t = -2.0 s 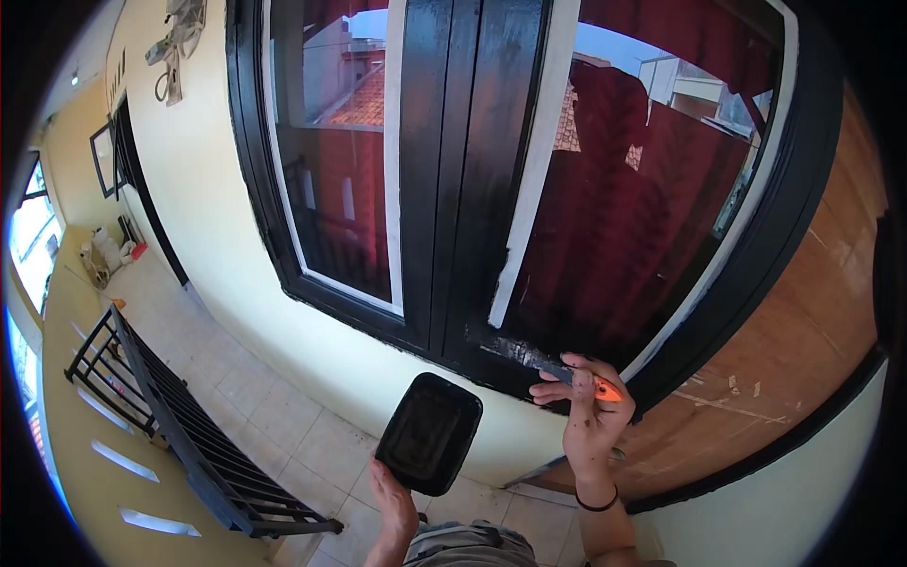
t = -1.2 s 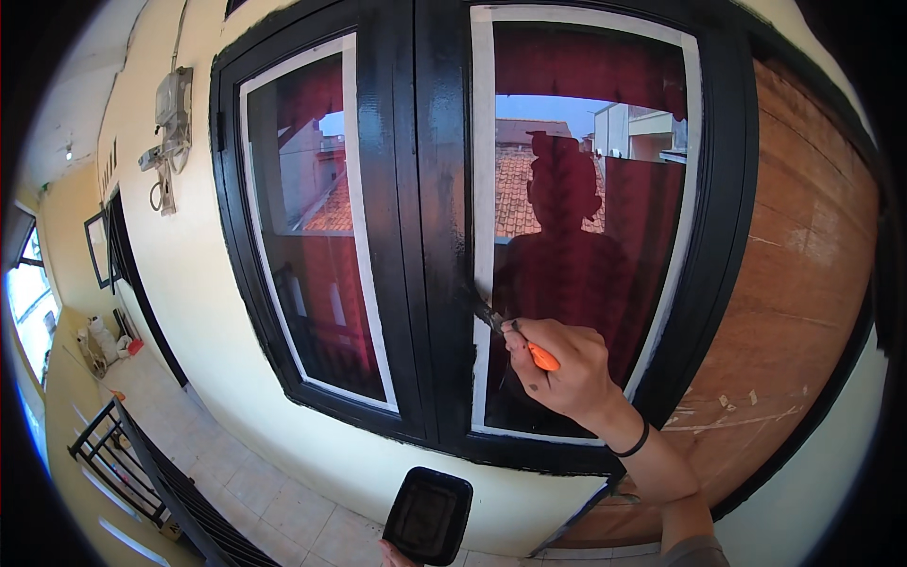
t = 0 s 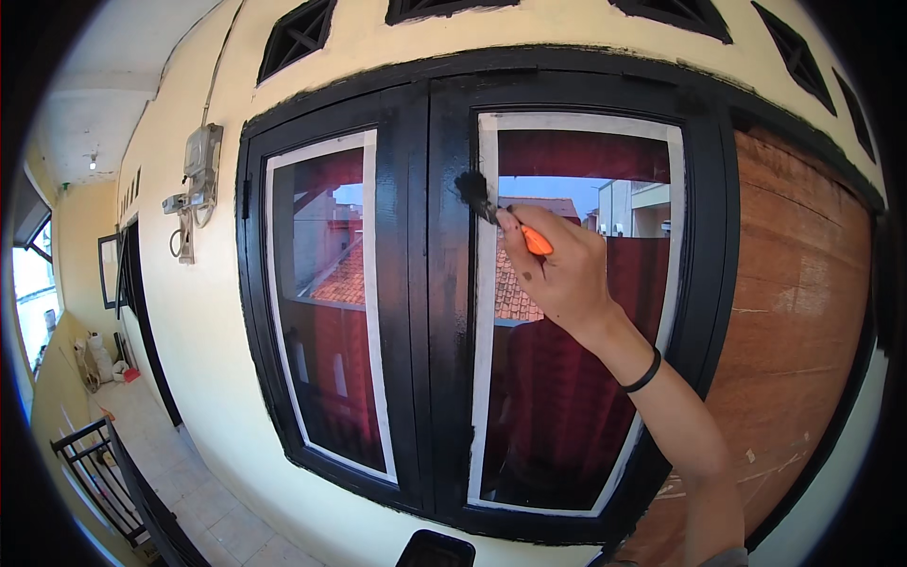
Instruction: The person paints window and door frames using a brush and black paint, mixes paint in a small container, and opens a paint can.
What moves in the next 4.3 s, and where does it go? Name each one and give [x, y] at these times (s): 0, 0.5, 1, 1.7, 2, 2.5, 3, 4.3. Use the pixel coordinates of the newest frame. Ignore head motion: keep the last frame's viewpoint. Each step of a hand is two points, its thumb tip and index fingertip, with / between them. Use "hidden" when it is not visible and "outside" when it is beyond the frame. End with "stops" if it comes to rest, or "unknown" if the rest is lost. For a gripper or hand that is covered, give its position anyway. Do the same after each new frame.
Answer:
paintbrush with orange-tipped handle: [497, 215] [477, 284] [493, 157] [493, 357] [472, 520] [482, 489] [465, 512] outside
black rectangular plastic paint container: [435, 556] [435, 560] outside outside outside outside outside outside
right hand: [504, 214]/[514, 210] [481, 297]/[492, 286] [483, 169]/[493, 153] [489, 375]/[500, 362] [467, 535]/[472, 525] [477, 508]/[484, 497] [454, 536]/[465, 522] outside

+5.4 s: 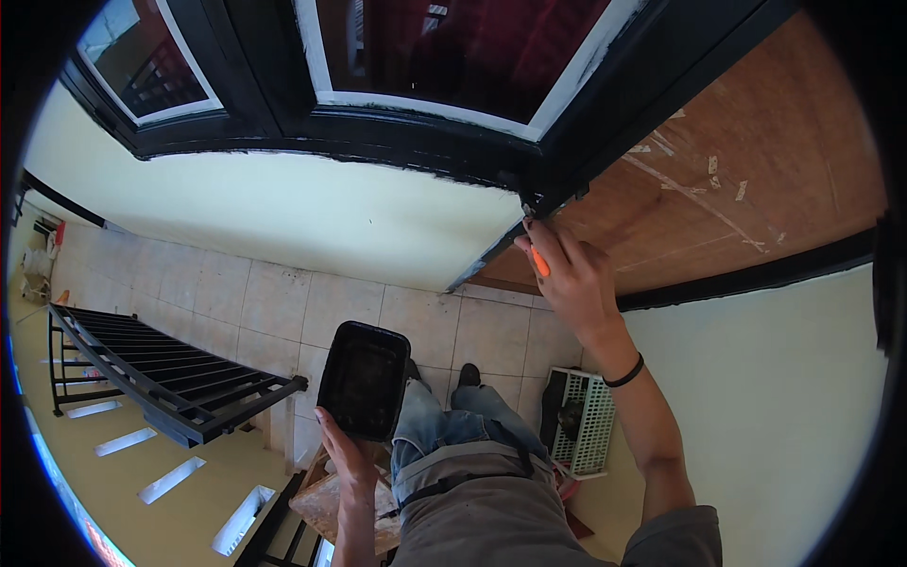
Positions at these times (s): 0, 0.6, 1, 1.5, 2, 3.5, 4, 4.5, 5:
paintbrush with orange-tipped handle: [530, 227] [527, 234] [522, 240] [588, 270] [552, 344] hidden [526, 300] [514, 319] [513, 328]
black rectangular plastic paint container: [364, 380] [344, 367] [337, 376] [333, 374] [424, 366] [441, 299] [452, 312] [459, 314] [489, 310]
left hand: [312, 412]/[333, 394] [289, 396]/[315, 376] [285, 408]/[309, 386] [285, 407]/[310, 385] [367, 392]/[394, 376] [428, 317]/[426, 312] [440, 326]/[442, 317] [456, 339]/[448, 326] [474, 338]/[463, 320]
right hand: [525, 244]/[533, 225] [519, 250]/[528, 234] [516, 253]/[520, 233] [579, 292]/[587, 276] [556, 354]/[558, 341] [522, 320]/[514, 317] [546, 309]/[536, 301] [537, 328]/[530, 321] [533, 335]/[535, 329]

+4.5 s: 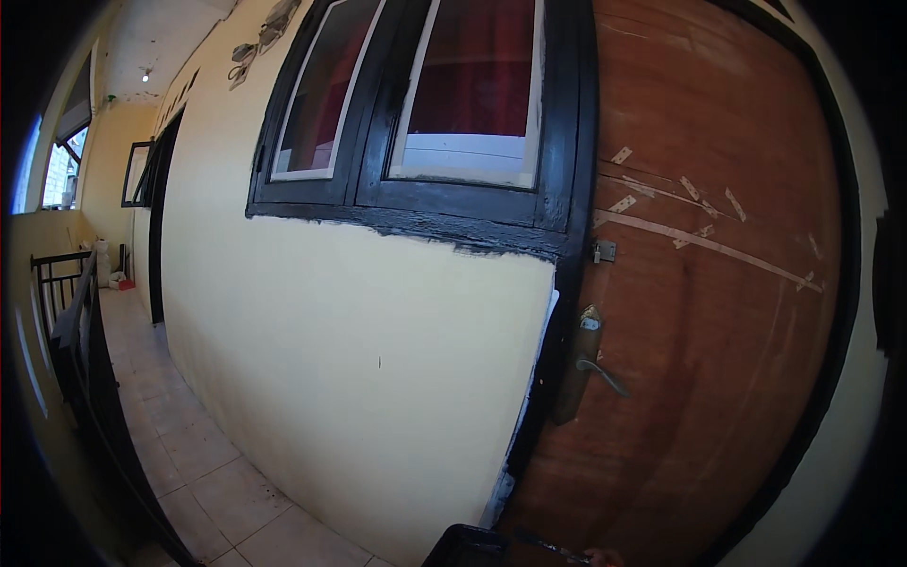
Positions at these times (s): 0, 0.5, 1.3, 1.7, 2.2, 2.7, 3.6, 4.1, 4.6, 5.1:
paintbrush with orange-tipped handle: [558, 549] [557, 554] [553, 564] outside [541, 559] outside [567, 518] [604, 322] [595, 262] [595, 276]
black rectangular plastic paint container: [466, 551] [517, 550] [486, 562] [476, 559] [474, 561] [482, 563] [452, 551] outside outside outside
left hand: outside outside outside/[437, 561] outside/[424, 555] outside/[406, 557] outside/[427, 562] outside/[416, 555] outside stops
right hand: [599, 555]/[586, 551] outside outside/[562, 560] outside outside/[549, 556] outside [612, 506]/[587, 516] [598, 346]/[617, 321] [586, 281]/[595, 267] [591, 289]/[602, 273]

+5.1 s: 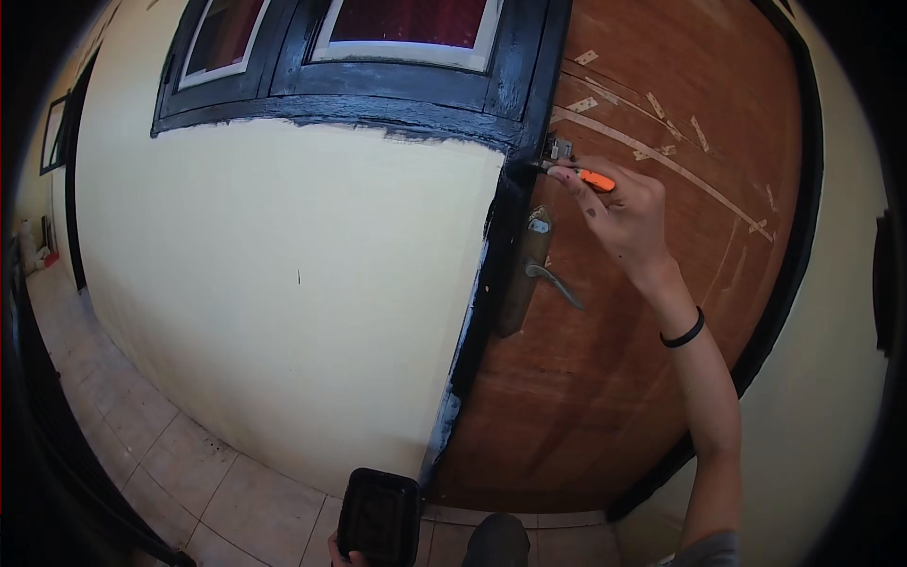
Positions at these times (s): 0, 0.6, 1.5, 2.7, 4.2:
paintbrush with orange-tipped handle: [558, 170] [545, 234] [543, 306] [585, 216] [510, 330]
black rectangular plastic paint container: [378, 519] [373, 520] [366, 523] [355, 514] [354, 536]
left hand: [351, 548]/[343, 528] [347, 550]/[337, 530] [343, 552]/[323, 535] [333, 541]/[314, 525] outside/[320, 549]
right hand: [555, 183]/[566, 168] [544, 242]/[555, 227] [538, 311]/[545, 301] [582, 232]/[583, 216] [505, 331]/[512, 321]

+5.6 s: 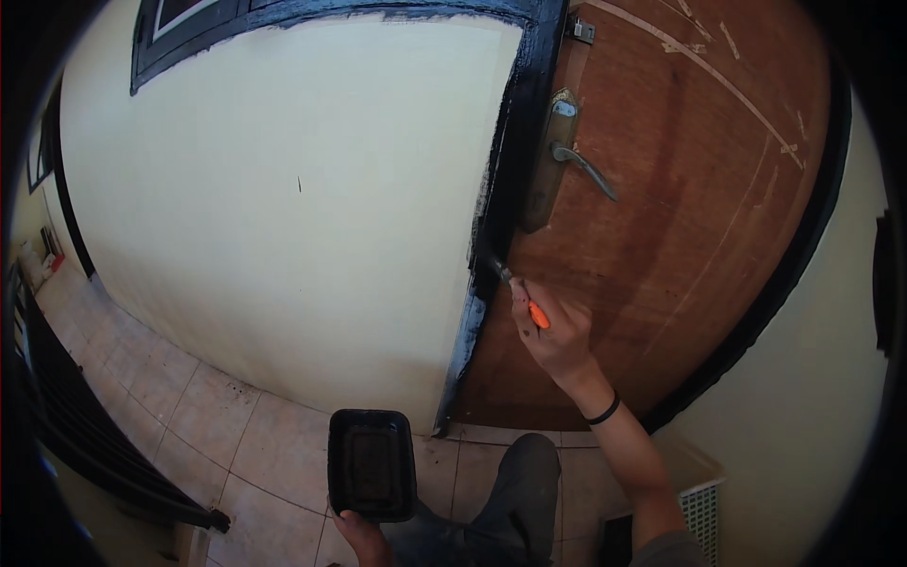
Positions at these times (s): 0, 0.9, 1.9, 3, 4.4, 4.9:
paintbrush with orange-tipped handle: [516, 286] [513, 250] [538, 167] [565, 186] [480, 407] [503, 367]
black rectangular plastic paint container: [371, 465] [352, 464] [360, 460] [376, 464] [378, 467] [386, 459]
left hand: [340, 513]/[340, 479] [324, 512]/[324, 477] [334, 498]/[333, 478] [342, 515]/[340, 477] [349, 510]/[343, 481] [354, 499]/[345, 475]
right hand: [511, 291]/[519, 285] [504, 264]/[522, 252] [533, 174]/[547, 164] [545, 215]/[561, 194] [475, 414]/[482, 398] [495, 375]/[508, 358]

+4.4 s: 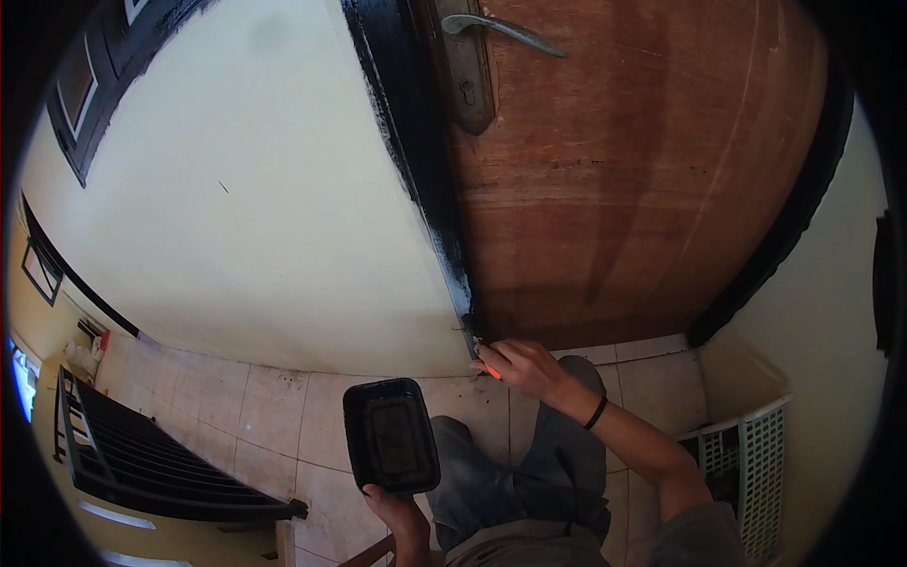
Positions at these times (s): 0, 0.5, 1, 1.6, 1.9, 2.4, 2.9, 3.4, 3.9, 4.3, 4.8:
paintbrush with orange-tipped handle: [482, 352] [484, 305] [530, 365] [480, 400] [488, 407] [482, 451] [513, 418] [494, 280] [471, 254] [473, 327] [469, 328]
black rectangular plastic paint container: [391, 435] [396, 426] [450, 383] [450, 394] [444, 397] [424, 397] [424, 409] [396, 412] [373, 395] [407, 457] [453, 459]
left hand: [360, 488]/[365, 454] [361, 476]/[364, 448] [429, 445]/[408, 401] [424, 476]/[404, 403] [423, 472]/[397, 403] [425, 479]/[379, 414] [416, 470]/[389, 420] [364, 453]/[377, 431] [342, 449]/[358, 417] [383, 530]/[390, 490] [456, 523]/[426, 532]
right hand: [479, 359]/[481, 341] [479, 315]/[487, 294] [550, 368]/[545, 347] [485, 429]/[478, 399] [482, 429]/[480, 401] [488, 443]/[482, 434] [540, 396]/[517, 408] [502, 308]/[502, 281] [479, 283]/[475, 267] [478, 335]/[477, 321] [470, 330]/[469, 323]

